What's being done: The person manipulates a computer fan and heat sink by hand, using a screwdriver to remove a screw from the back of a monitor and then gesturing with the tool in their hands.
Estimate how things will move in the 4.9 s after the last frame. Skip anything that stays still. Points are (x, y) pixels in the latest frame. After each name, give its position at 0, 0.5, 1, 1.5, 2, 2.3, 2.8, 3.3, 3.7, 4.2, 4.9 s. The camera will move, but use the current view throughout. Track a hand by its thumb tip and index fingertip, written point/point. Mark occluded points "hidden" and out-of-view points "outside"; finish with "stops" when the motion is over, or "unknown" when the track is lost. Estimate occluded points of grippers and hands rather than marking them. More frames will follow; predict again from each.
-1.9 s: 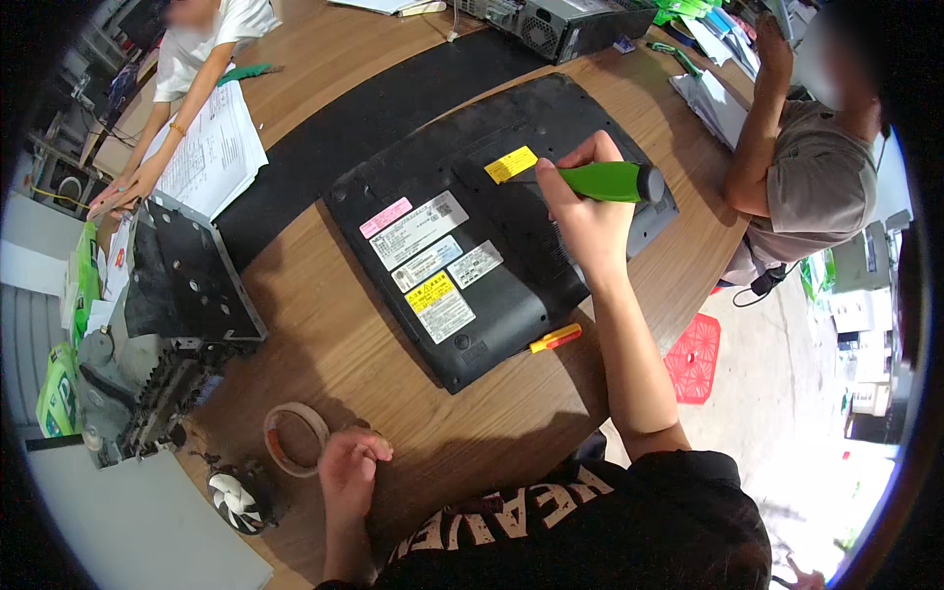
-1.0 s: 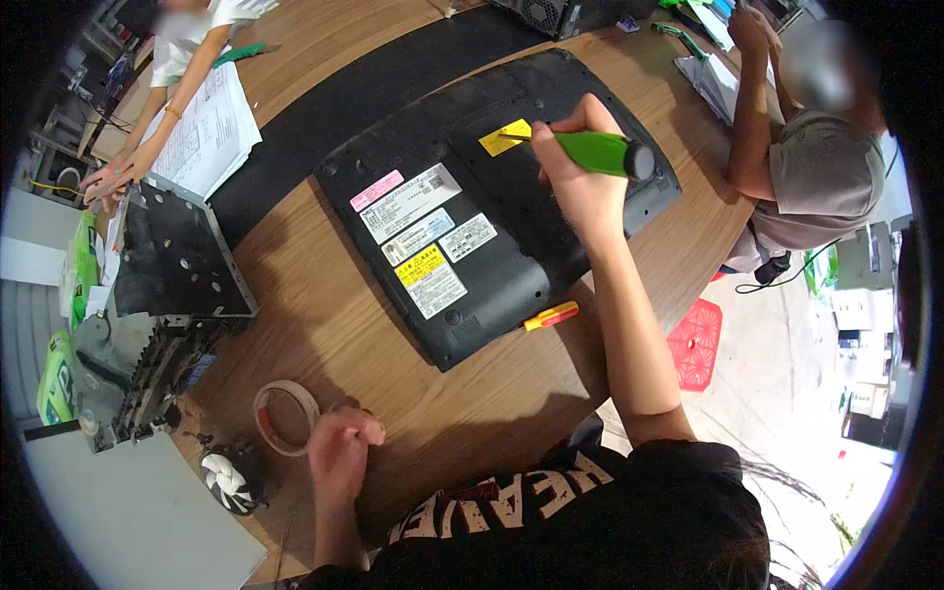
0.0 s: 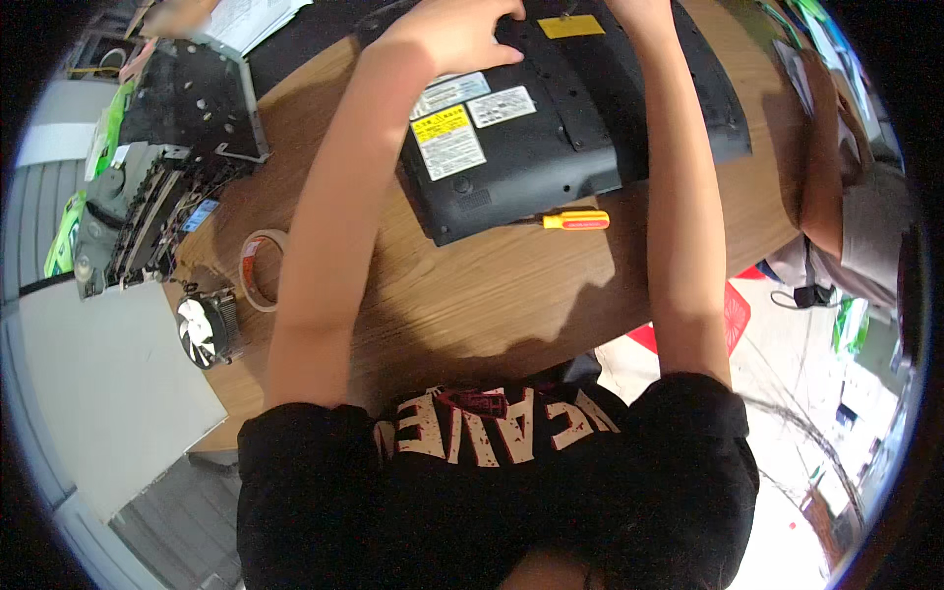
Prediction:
left hand: (514, 47)/(511, 14) (527, 58)/outside (524, 63)/(555, 14) (521, 61)/(553, 13) (517, 60)/(553, 13) (515, 59)/(552, 11) (537, 39)/outside (518, 27)/outside (506, 32)/outside stops

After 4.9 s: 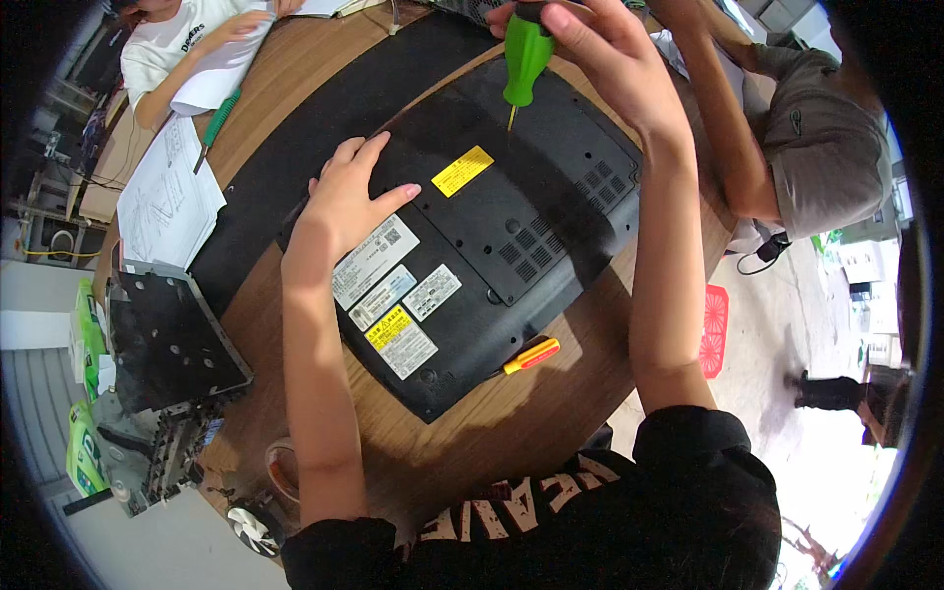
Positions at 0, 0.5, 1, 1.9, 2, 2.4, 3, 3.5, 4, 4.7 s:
green-handled screwdriver: (524, 66) (522, 88) (524, 80) (514, 107) (524, 96) (519, 93) (453, 136) (440, 141) (435, 125) (372, 43)
left hand: (404, 189)/(377, 136) (404, 189)/(378, 135) (407, 188)/(379, 133) (402, 190)/(378, 139) (400, 188)/(378, 138) (396, 185)/(380, 137) (398, 185)/(377, 132) (403, 184)/(382, 133) (407, 178)/(401, 147) (401, 150)/(388, 140)
right hand: (542, 7)/outside outside/(499, 24) (457, 75)/(490, 85) (446, 59)/(472, 70) (472, 31)/(490, 50) (464, 17)/(485, 45) (400, 53)/(425, 87) (364, 130)/(396, 147) (366, 98)/(404, 109) (364, 142)/(366, 69)

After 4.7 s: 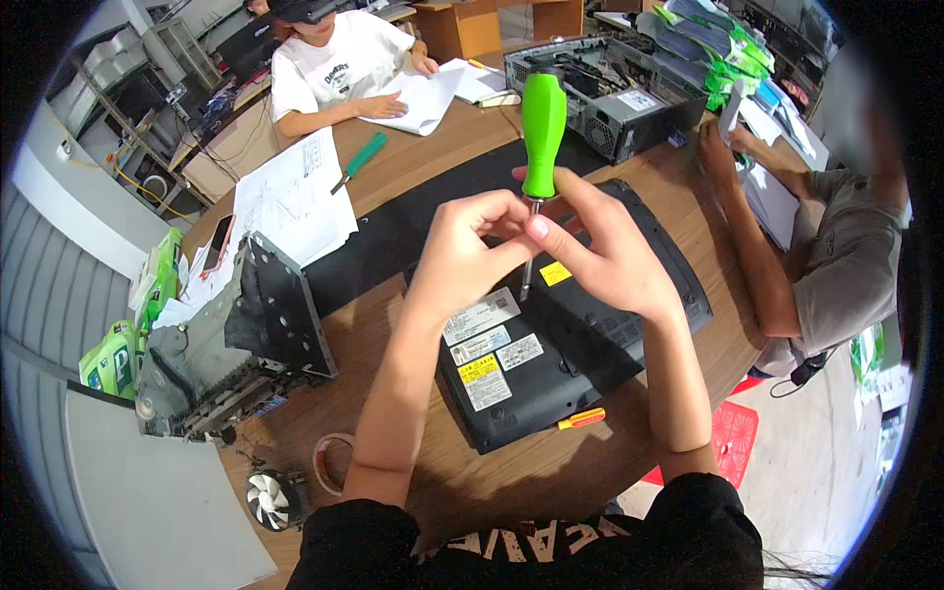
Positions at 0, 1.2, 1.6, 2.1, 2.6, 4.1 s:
green-handled screwdriver: (540, 165) (593, 170) (479, 254) (610, 237) (479, 234) (607, 142)
left hand: (539, 240)/(532, 231) (580, 257)/(559, 168) (412, 220)/(452, 106) (608, 272)/(580, 180) (448, 224)/(476, 142) (566, 223)/(559, 150)
right hand: (529, 229)/(533, 181) (573, 206)/(552, 135) (477, 349)/(488, 182) (638, 222)/(586, 110) (520, 292)/(506, 163) (589, 171)/(575, 127)

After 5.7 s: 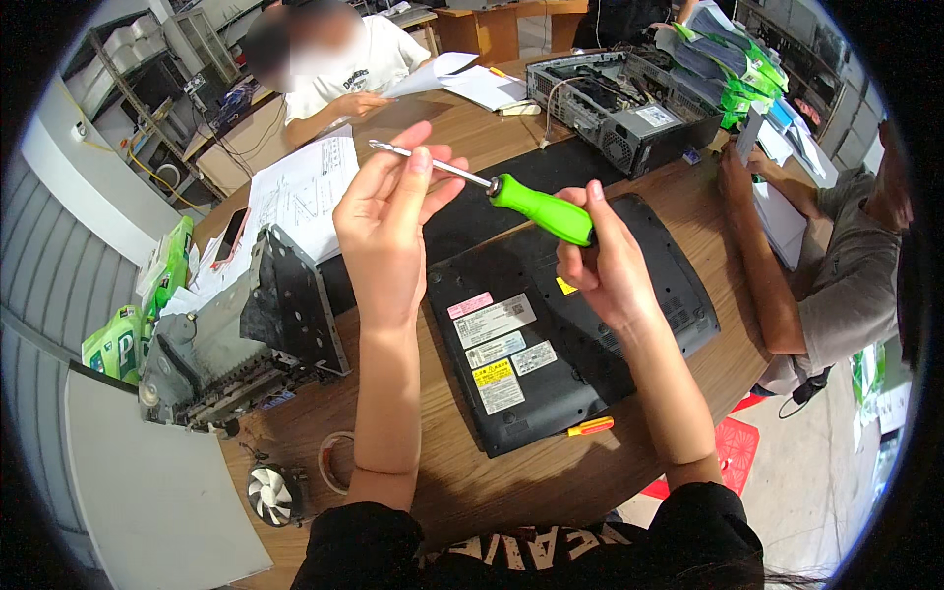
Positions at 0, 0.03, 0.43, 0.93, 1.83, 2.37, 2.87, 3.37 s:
green-handled screwdriver: (519, 198) (520, 196) (523, 182) (534, 184) (497, 237) (485, 242) hidden hidden
left hand: (414, 154)/(419, 126) (419, 154)/(424, 127) (411, 150)/(422, 114) (309, 163)/(442, 92) unknown
right hand: (592, 200)/(561, 206) (595, 199)/(566, 203) (571, 229)/(599, 197) (565, 240)/(564, 193) (551, 284)/(514, 234) (536, 287)/(509, 235) (640, 253)/(559, 176) (743, 266)/(691, 117)

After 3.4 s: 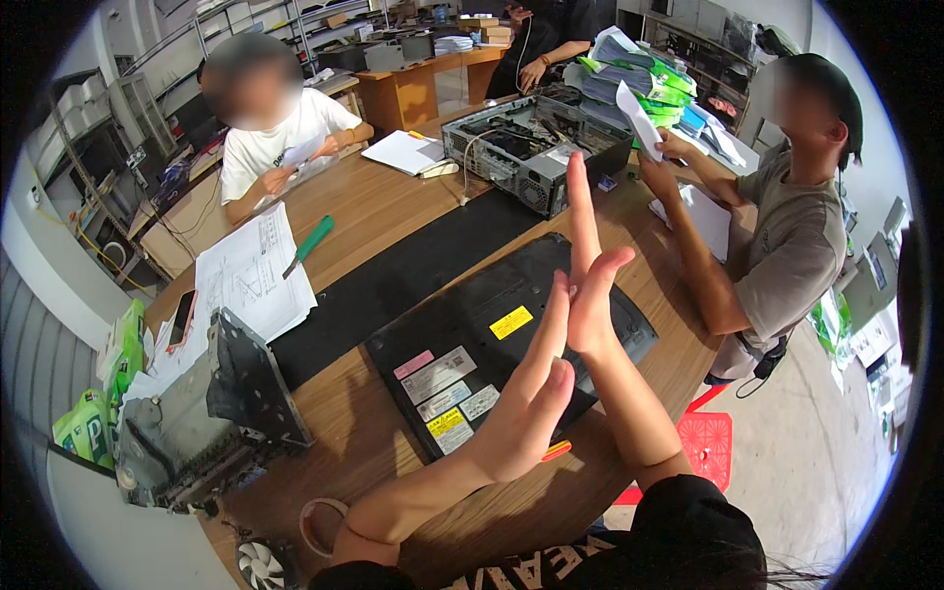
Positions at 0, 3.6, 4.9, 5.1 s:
green-handled screwdriver: hidden (495, 331) (405, 311) (441, 315)
left hand: (563, 362)/(555, 282) (546, 362)/(517, 272) (470, 276)/(463, 223) (524, 318)/(473, 235)
right hand: (638, 280)/(581, 157) (428, 273)/(444, 171) (504, 352)/(452, 267) (574, 276)/(477, 234)

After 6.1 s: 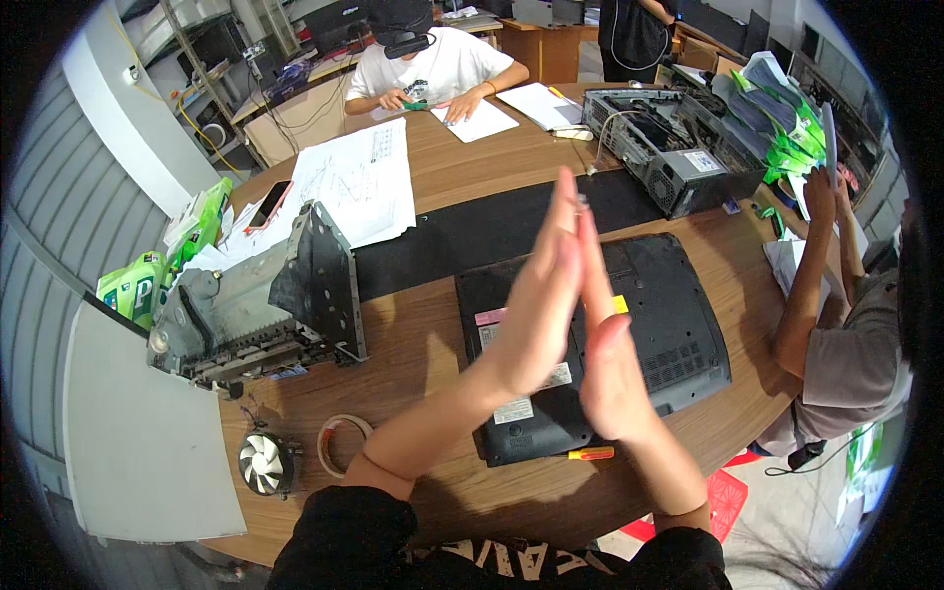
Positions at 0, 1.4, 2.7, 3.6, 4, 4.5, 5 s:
left hand: (547, 229)/(565, 178) (528, 205)/(559, 171) (608, 257)/(597, 195) (656, 305)/(653, 242) (577, 229)/(586, 178) (561, 211)/(579, 186) (620, 265)/(617, 205)
right hand: (612, 322)/(594, 213) (595, 364)/(575, 239) (669, 325)/(628, 203) (707, 258)/(656, 177) (659, 349)/(604, 222) (626, 315)/(596, 223) (686, 288)/(634, 199)

